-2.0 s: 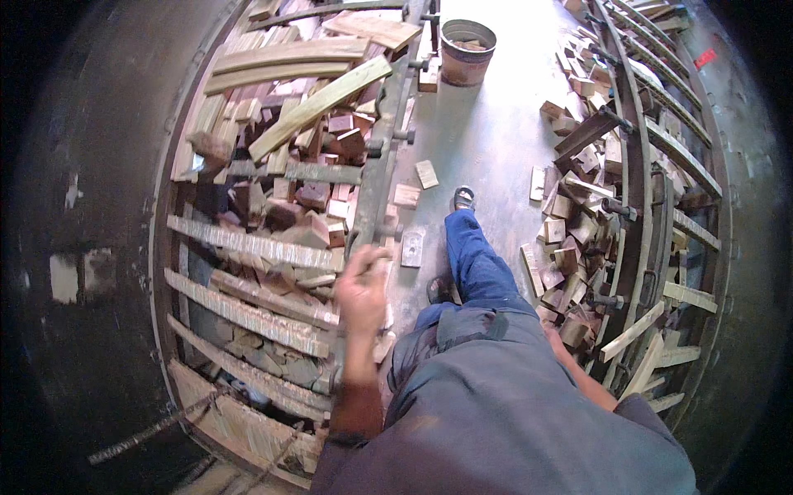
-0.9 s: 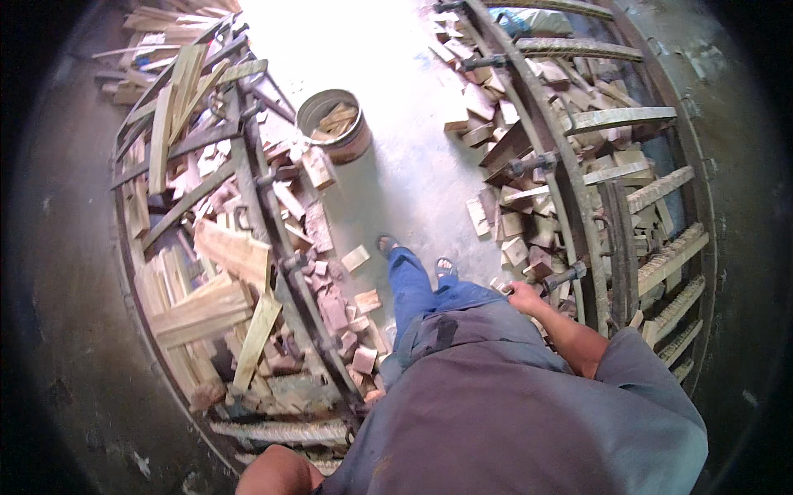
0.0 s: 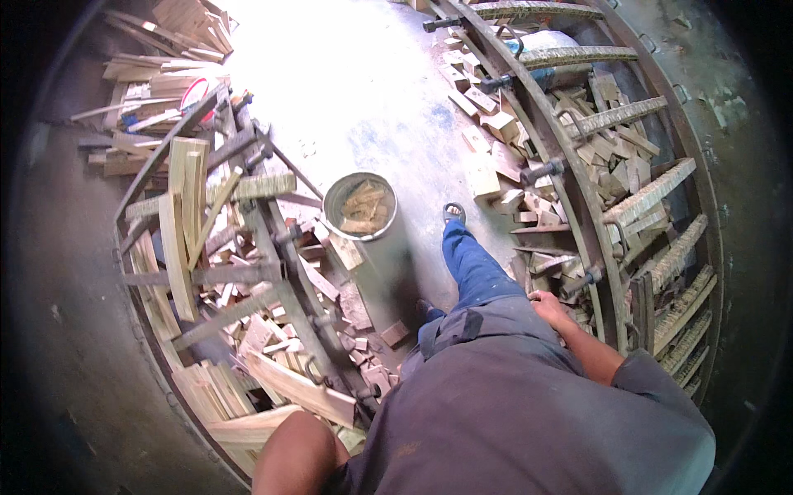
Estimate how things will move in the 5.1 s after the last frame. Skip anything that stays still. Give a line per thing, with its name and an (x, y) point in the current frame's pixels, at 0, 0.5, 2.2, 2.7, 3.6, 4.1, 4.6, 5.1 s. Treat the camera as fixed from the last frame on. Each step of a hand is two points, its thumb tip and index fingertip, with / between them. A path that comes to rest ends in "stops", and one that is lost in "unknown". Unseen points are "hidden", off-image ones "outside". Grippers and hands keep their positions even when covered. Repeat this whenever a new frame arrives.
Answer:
flat wooden block with a hole: hidden hidden (476, 76) (482, 78) (353, 56) (317, 74) (380, 232) (485, 416)
right hand: (530, 304)/(527, 298) (507, 200)/(503, 196) (474, 93)/(472, 94) (486, 84)/(487, 86) (371, 73)/(373, 72) (346, 82)/(336, 84) (385, 211)/(376, 213) (458, 390)/(452, 400)

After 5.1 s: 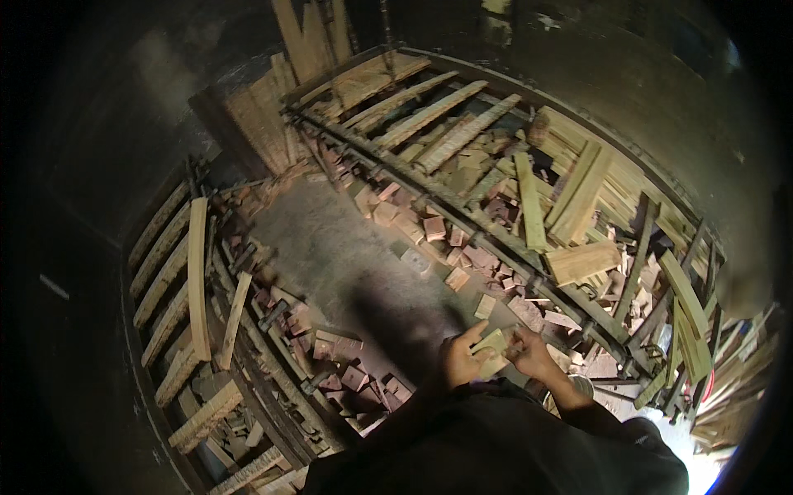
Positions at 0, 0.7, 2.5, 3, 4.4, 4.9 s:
flat wooden block with a hole: (491, 353) (397, 211) (323, 114) (327, 108) (328, 105) (331, 112)
left hand: (491, 352)/(483, 324) (374, 252)/(366, 238) (283, 116)/(287, 113) (325, 113)/(326, 115) (323, 116)/(328, 118) (325, 122)/(328, 125)
right hand: (505, 353)/(506, 342) (403, 227)/(401, 217) (327, 121)/(330, 118) (328, 119)/(336, 118) (317, 144)/(320, 147) (321, 154)/(320, 152)

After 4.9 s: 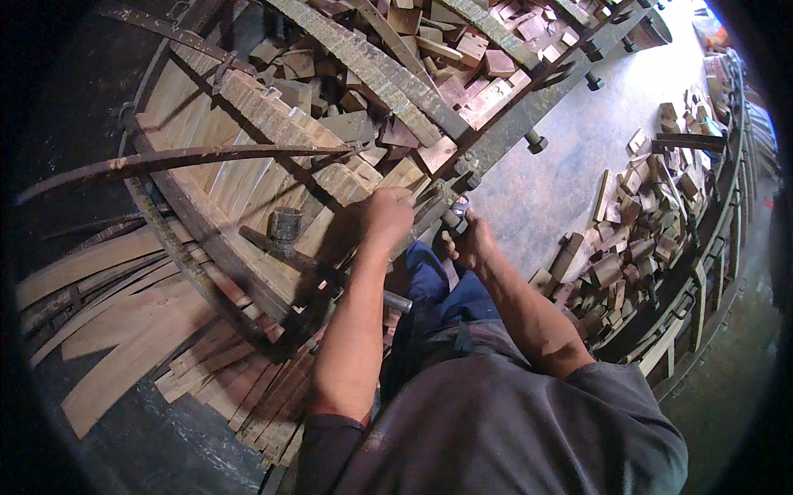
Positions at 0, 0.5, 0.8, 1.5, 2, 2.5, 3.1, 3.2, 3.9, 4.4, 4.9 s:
large hex-head clamp bolt: (454, 220) (451, 221) (449, 219) (449, 220) (448, 220) (450, 220) (452, 220) (450, 218) (452, 215) (454, 207) (456, 203)
left hand: (412, 203)/(408, 199) (410, 202)/(407, 200) (410, 201)/(405, 200) (410, 201)/(407, 201) (410, 201)/(407, 200) (410, 200)/(407, 200) (411, 201)/(407, 200) (412, 202)/(407, 200) (408, 205)/(404, 202) (405, 216)/(404, 203) (417, 237)/(398, 201)
right hand: (466, 211)/(447, 218) (472, 209)/(449, 216) (469, 211)/(448, 220) (464, 216)/(443, 231) (468, 210)/(449, 220) (466, 211)/(450, 218) (466, 206)/(445, 220) (457, 212)/(448, 217) (444, 228)/(451, 215) stops

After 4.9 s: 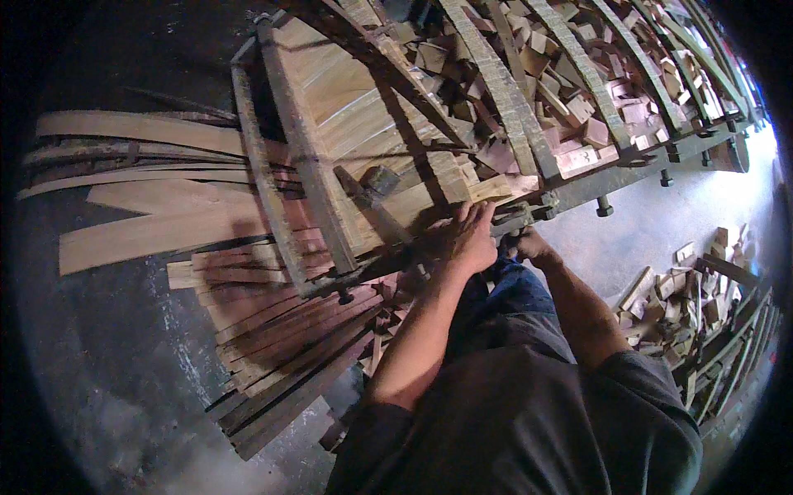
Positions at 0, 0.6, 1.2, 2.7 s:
T-handle metal socket wrench: (378, 208) (378, 208) (371, 204) (521, 278)
large hex-head clamp bolt: (525, 230) (513, 243) stops
left hand: (490, 239)/(488, 204) (407, 308)/(404, 292) (379, 316)/(379, 303) (470, 290)/(465, 273)
right hand: (508, 244)/(505, 243) (483, 265)/(484, 257) (409, 314)/(416, 306) (501, 275)/(506, 265)

